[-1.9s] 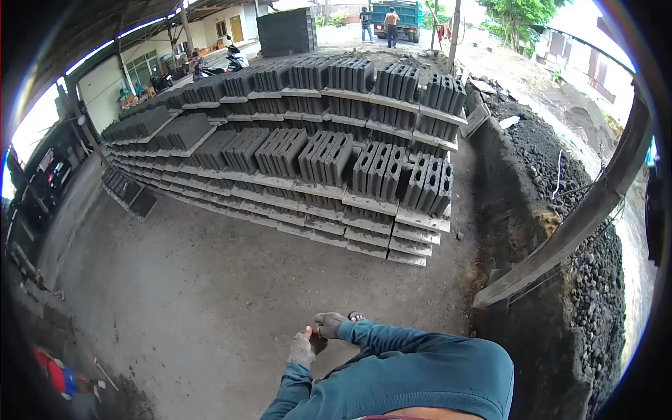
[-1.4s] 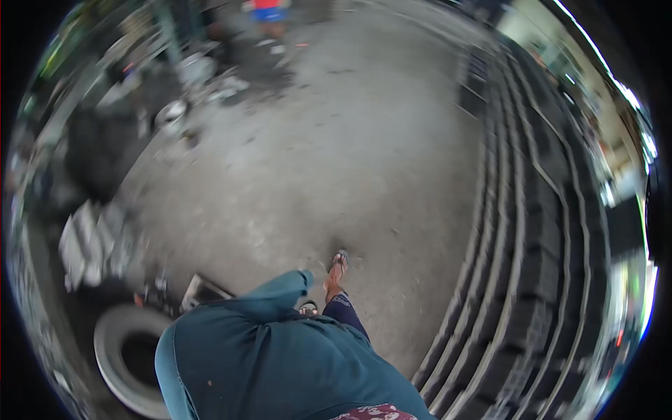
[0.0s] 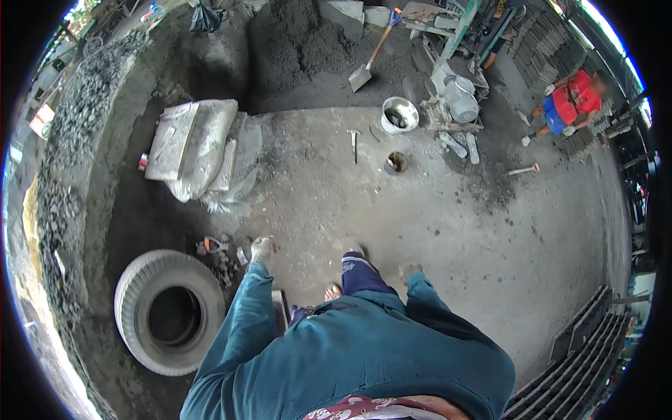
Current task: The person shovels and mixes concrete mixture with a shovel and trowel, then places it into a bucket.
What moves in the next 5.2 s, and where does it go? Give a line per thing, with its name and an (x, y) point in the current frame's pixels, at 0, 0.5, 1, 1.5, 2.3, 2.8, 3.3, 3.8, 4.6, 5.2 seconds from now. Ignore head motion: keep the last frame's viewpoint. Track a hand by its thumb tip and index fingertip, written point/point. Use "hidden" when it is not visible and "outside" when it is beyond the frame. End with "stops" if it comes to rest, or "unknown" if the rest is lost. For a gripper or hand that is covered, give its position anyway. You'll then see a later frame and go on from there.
shovel with blue and orange handle: (376, 50) (376, 50) (376, 50) (376, 50) (376, 50) (376, 50) (376, 50) (384, 49) (368, 45) (357, 48)
left hand: (269, 239)/(271, 238) (260, 186)/(261, 192) (244, 75)/(244, 74) (326, 17)/(326, 20) outside (388, 3)/(393, 4) (382, 3)/(389, 1) (393, 7)/(400, 6) outside/(370, 6) (353, 0)/(351, 8)
right hand: (401, 273)/(403, 273) (354, 146)/(356, 147) (335, 85)/(336, 88) (340, 104)/(334, 106) (322, 66)/(321, 70) (304, 51)/(302, 54) (294, 48)/(297, 48) (293, 60)/(293, 62) (320, 44)/(321, 49) (345, 4)/(353, 2)

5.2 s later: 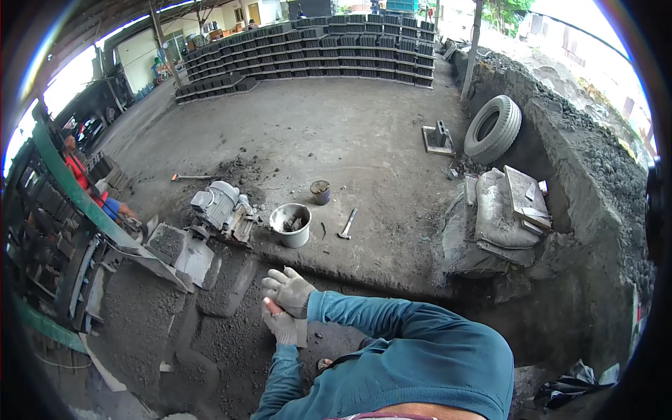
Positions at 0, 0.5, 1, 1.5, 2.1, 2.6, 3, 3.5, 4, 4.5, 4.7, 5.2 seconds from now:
shovel with blue and orange handle: (286, 318) (294, 312) (286, 315) (292, 316) (297, 339) (330, 351) (260, 322) (258, 331) (210, 313) (239, 300) (264, 303) (258, 315)
left hand: (264, 298)/(278, 297) (268, 372)/(275, 374) (276, 361)/(284, 364) (291, 371)/(293, 375) (277, 363)/(289, 358) (282, 370)/(286, 373) (188, 326)/(194, 330) (177, 322)/(176, 324) (131, 305)/(136, 311) (167, 307)/(170, 313) (197, 306)/(202, 312) (199, 308)/(205, 313)
right hand: (285, 308)/(268, 292) (289, 298)/(283, 292) (272, 304)/(269, 296) (293, 311)/(291, 304) (280, 371)/(272, 357) (410, 283)/(403, 280) (386, 289)/(386, 295) (288, 289)/(291, 300) (241, 313)/(243, 319) (365, 298)/(364, 303) (396, 299)/(394, 311) (369, 324)/(367, 329)

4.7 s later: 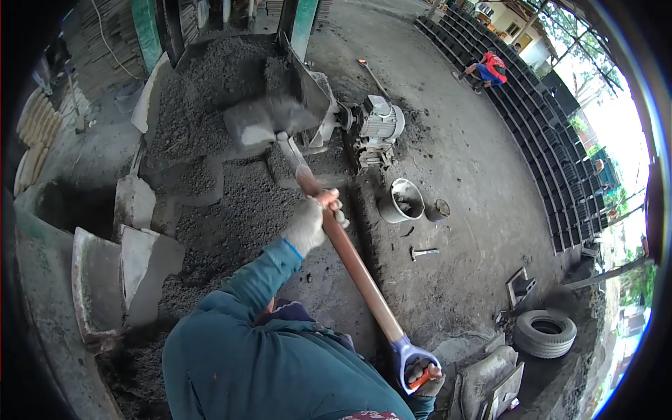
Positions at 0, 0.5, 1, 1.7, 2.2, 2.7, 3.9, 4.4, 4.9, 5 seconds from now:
shovel with blue and orange handle: (332, 226) (322, 225) (304, 196) (329, 224) (312, 199) (353, 168) (309, 265) (346, 325) (331, 287) (318, 263)
left hand: (333, 186)/(330, 195) (322, 183)/(317, 190) (320, 191)/(314, 190) (331, 192)/(328, 199) (308, 160)/(306, 166) (308, 132)/(346, 150) (281, 240)/(284, 247) (356, 329)/(354, 332) (336, 291)/(337, 297) (323, 273)/(324, 280)
right hand: (433, 360)/(421, 364) (406, 355)/(399, 354) (395, 345)/(388, 340) (425, 360)/(418, 355) (406, 348)/(403, 345) (592, 290)/(590, 284) (440, 297)/(441, 296) (398, 376)/(399, 382) (377, 332)/(376, 334) (354, 306)/(353, 307)

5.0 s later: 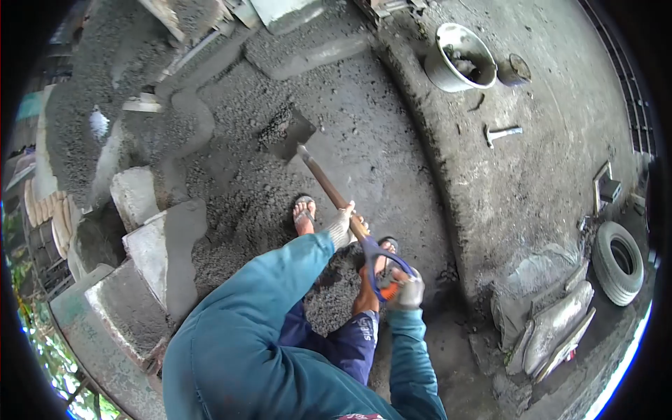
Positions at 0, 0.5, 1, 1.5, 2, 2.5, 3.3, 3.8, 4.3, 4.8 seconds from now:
shovel with blue and orange handle: (336, 198) (255, 135) (301, 183) (377, 286) (368, 296) (255, 213) (261, 167) (334, 268) (282, 284) (199, 219)
left hand: (352, 203)/(356, 214) (234, 190)/(249, 198) (303, 172)/(308, 182) (393, 283)/(395, 286) (382, 284)/(381, 288) (263, 224)/(273, 235) (265, 193)/(275, 204) (345, 259)/(342, 259) (313, 309)/(311, 308) (215, 211)/(228, 223)
right hand: (397, 274)/(396, 274) (280, 184)/(282, 185) (345, 268)/(351, 263) (450, 360)/(451, 356) (446, 372)/(448, 370) (273, 288)/(279, 286) (297, 234)/(300, 230) (390, 344)/(393, 342) (432, 347)/(430, 345) (248, 294)/(254, 287)

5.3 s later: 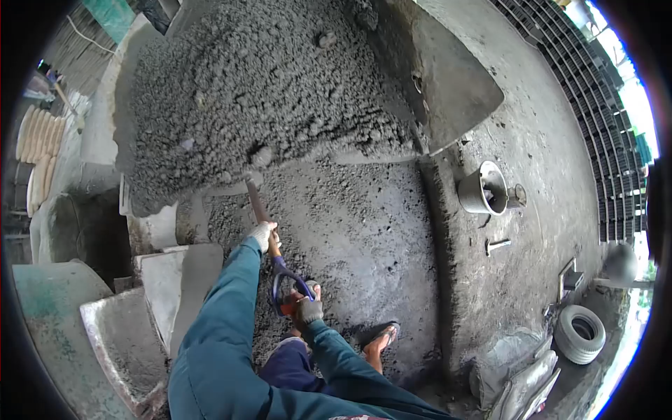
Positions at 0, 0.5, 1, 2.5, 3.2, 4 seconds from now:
shovel with blue and orange handle: (266, 229) (309, 309) (355, 370) (416, 361) (418, 396) (372, 347)
left hand: (277, 221)/(274, 226) (313, 293)/(316, 300) (345, 357)/(352, 366) (381, 301)/(390, 308) (375, 419)/(381, 415) (365, 352)/(374, 356)
right hand: (295, 288)/(297, 283) (411, 374)/(409, 369) (462, 389)/(463, 388) (503, 333)/(501, 327) (489, 296)/(485, 293) (474, 274)/(474, 271)

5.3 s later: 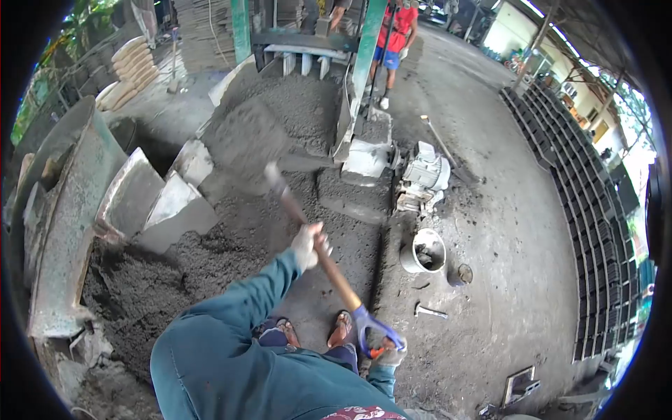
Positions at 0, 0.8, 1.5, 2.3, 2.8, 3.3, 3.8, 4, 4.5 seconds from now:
shovel with blue and orange handle: (313, 241) (250, 279) (258, 265) (295, 208) (281, 207) (276, 220) (259, 206) stops
left hand: (320, 224)/(316, 232) (230, 251)/(233, 260) (241, 243)/(242, 248) (285, 163)/(290, 178) (280, 159)/(288, 167) (278, 147)/(284, 162) (271, 145)/(278, 162) stops
right hand: (387, 339)/(388, 337) (371, 340)/(367, 332) (373, 304)/(375, 293) (353, 381)/(347, 380) (336, 381)/(322, 363) (337, 391)/(327, 357) (285, 395)/(309, 363) (274, 396)/(303, 368) (267, 391)/(291, 363)

